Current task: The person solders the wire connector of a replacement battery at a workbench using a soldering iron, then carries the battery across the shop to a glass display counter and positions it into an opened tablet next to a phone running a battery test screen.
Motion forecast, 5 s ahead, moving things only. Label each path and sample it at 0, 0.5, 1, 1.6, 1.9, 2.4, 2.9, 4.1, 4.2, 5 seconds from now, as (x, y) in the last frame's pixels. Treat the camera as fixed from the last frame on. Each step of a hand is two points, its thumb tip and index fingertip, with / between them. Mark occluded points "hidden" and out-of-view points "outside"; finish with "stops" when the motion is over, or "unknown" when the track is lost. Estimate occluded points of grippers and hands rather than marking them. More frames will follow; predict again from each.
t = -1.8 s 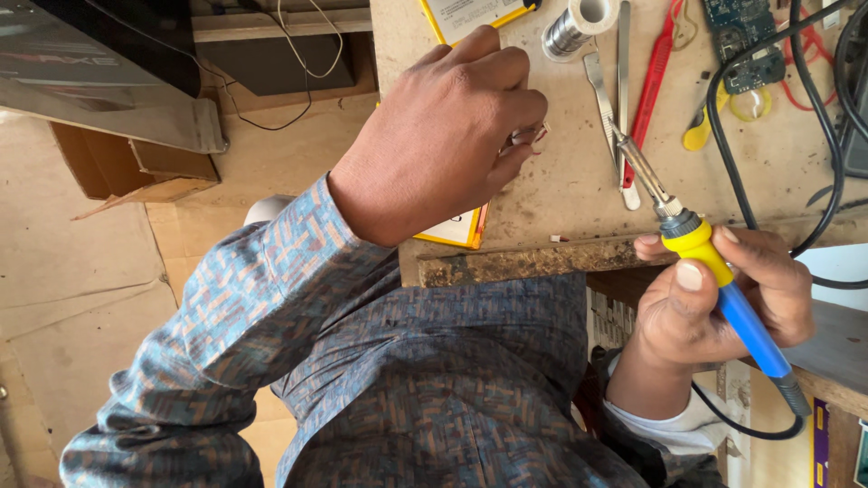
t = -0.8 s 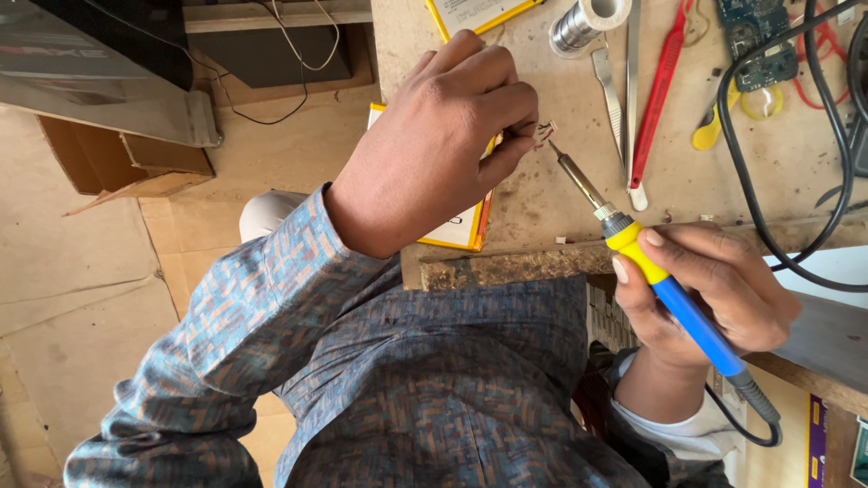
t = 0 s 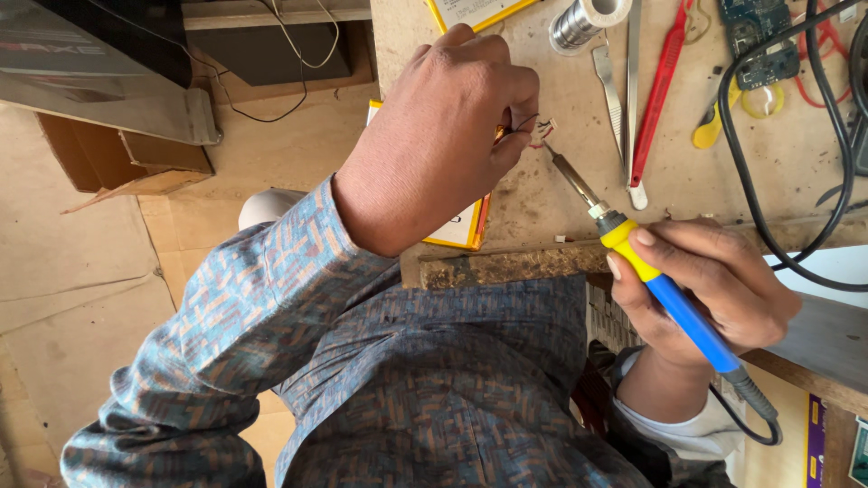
left hand: (522, 135)/(510, 127) (523, 138)/(510, 129) (527, 146)/(508, 130) (539, 151)/(518, 123) (530, 142)/(510, 124) (536, 148)/(519, 126) (537, 157)/(525, 129) (531, 148)/(527, 138) (535, 147)/(529, 138) (518, 135)/(527, 128)

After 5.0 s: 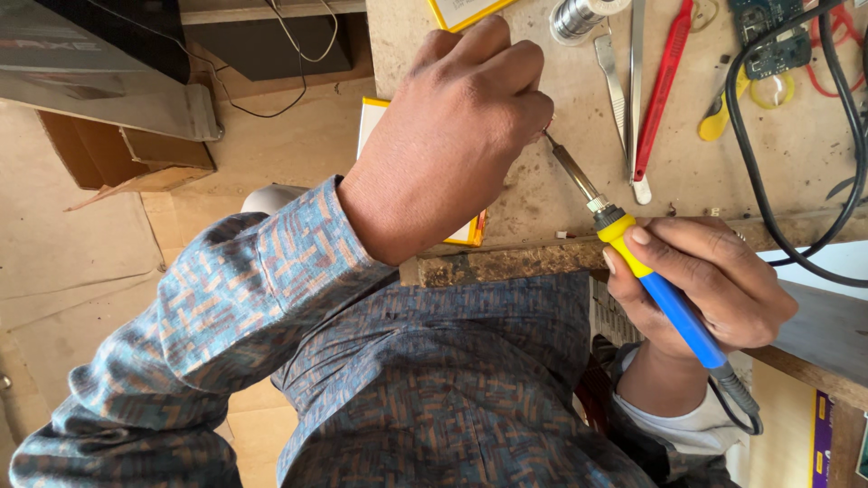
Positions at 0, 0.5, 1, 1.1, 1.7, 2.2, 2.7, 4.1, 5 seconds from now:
left hand: (514, 138)/(522, 131) (516, 134)/(531, 125) (524, 133)/(529, 121) (524, 132)/(526, 122) (518, 137)/(522, 130) (521, 136)/(521, 130) (529, 133)/(521, 124) (518, 119)/(513, 120) (517, 136)/(518, 133)

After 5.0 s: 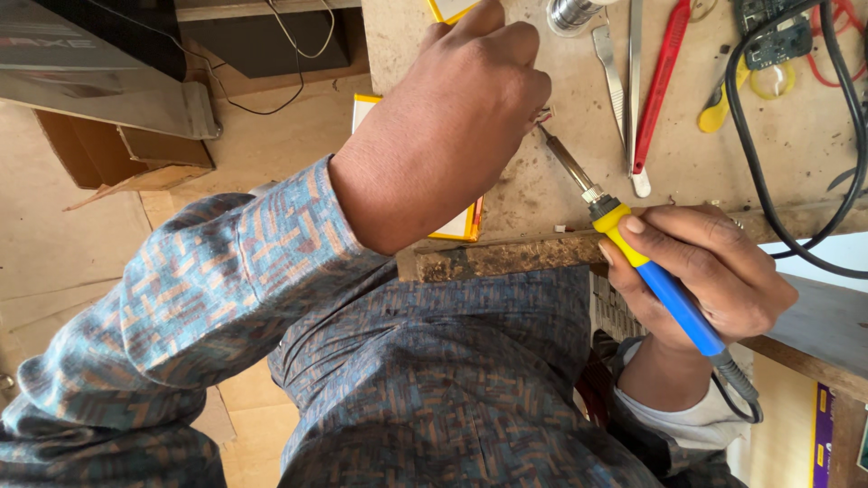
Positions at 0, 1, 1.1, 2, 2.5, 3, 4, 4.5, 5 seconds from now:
blue and yellow soldering iron: (624, 236) (621, 233) (621, 234) (646, 238) (677, 231) (729, 224) (699, 226) (664, 220) (639, 216)
white and yellow battery with wire connector: (422, 169) (421, 165) (421, 164) (421, 164) (417, 151) (422, 142) (410, 148) (415, 150) (419, 150)
left hand: (517, 120)/(518, 117) (516, 111)/(519, 105) (516, 110)/(519, 106) (514, 108)/(514, 106) (528, 110)/(518, 93) (524, 79)/(521, 52) (512, 94)/(510, 76) (510, 85)/(498, 83) (510, 88)/(500, 85)
right hand: (599, 231)/(632, 215) (594, 233)/(629, 216) (595, 233)/(630, 216) (626, 241)/(665, 220) (654, 237)/(703, 210) (698, 281)/(762, 205) (674, 261)/(718, 206) (643, 231)/(697, 193) (623, 220)/(667, 189)

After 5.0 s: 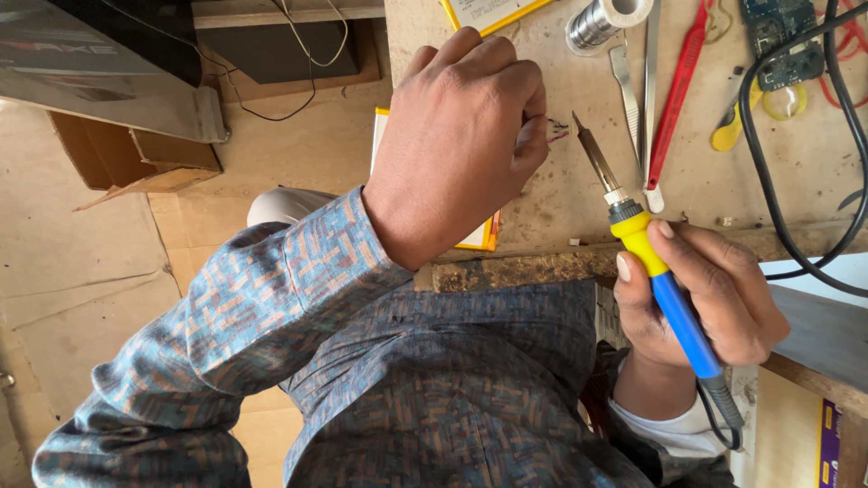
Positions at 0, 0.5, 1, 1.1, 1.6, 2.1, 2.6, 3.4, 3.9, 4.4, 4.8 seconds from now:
blue and yellow soldering iron: (643, 245) (653, 256) (634, 249) (632, 248) (623, 242) (624, 241) (622, 242) (621, 241) (621, 240) (647, 243) (650, 243)
right hand: (628, 249)/(670, 222) (644, 267)/(683, 225) (630, 252)/(663, 226) (627, 248)/(659, 225) (619, 240)/(648, 218) (619, 239)/(649, 219) (617, 239)/(647, 217) (617, 239)/(645, 219) (619, 241)/(648, 219) (639, 247)/(672, 217) (640, 249)/(676, 218)

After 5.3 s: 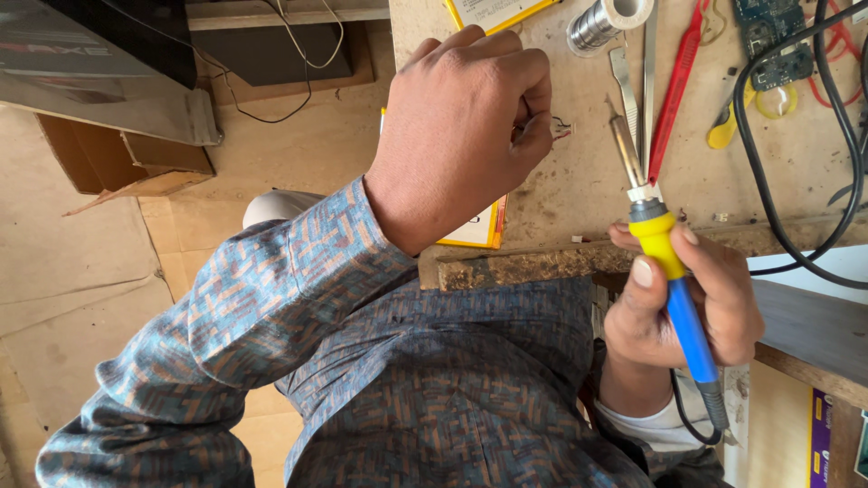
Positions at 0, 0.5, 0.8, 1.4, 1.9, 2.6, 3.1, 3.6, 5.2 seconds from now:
blue and yellow soldering iron: (659, 247) (668, 248) (654, 241) (654, 243) (669, 249) (679, 247) (688, 252) (688, 256) (684, 165)
white and yellow battery with wire connector: (443, 179) (443, 179) (441, 179) (443, 180) (444, 180) (441, 176) (442, 177) (444, 178) (482, 163)
left hand: (533, 122)/(518, 118) (531, 124)/(525, 116) (529, 126)/(521, 123) (531, 126)/(519, 124) (550, 129)/(551, 117) (556, 113)/(547, 109) (560, 115)/(554, 108) (552, 115)/(547, 109) (527, 105)/(539, 72)
right hand: (651, 260)/(690, 222) (656, 266)/(696, 225) (645, 246)/(675, 217) (644, 248)/(675, 219) (655, 252)/(686, 223) (669, 260)/(705, 224) (684, 273)/(719, 231) (686, 275)/(720, 235) (698, 201)/(723, 159)

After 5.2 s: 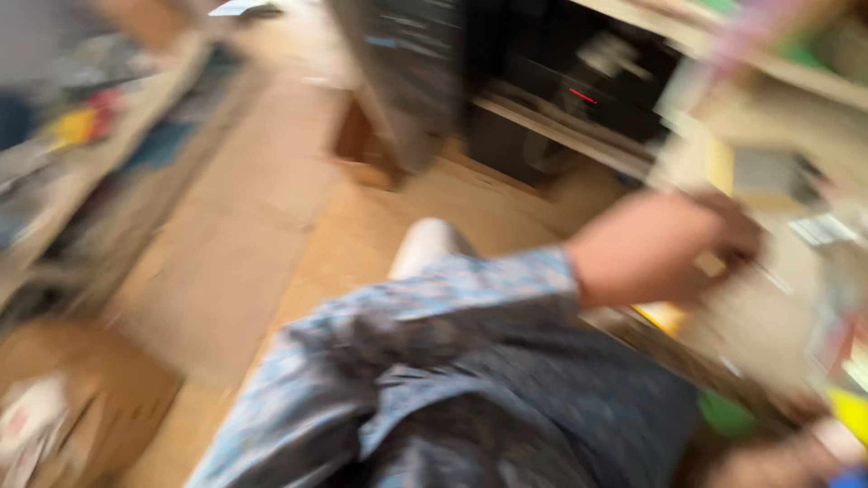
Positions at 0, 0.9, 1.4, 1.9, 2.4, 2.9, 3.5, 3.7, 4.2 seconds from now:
blue and yellow soldering iron: (852, 412) outside outside outside outside outside outside outside outside
white and yellow battery with wire connector: (660, 296) (645, 276) stops
left hand: (727, 276)/(752, 260) (759, 271)/(765, 277) (756, 271)/(757, 269) (758, 278)/(759, 274) (749, 282)/(754, 277) (753, 282)/(766, 283) (746, 288)/(761, 286) (749, 288)/(758, 285) (761, 288)/(759, 288)
right hand: (858, 448)/outside (797, 353)/(856, 342) (767, 338)/(833, 320) (778, 336)/(855, 323) (781, 312)/(853, 301) (787, 304)/(867, 297) (783, 302)/outside (784, 301)/(867, 298) (784, 308)/(861, 297)

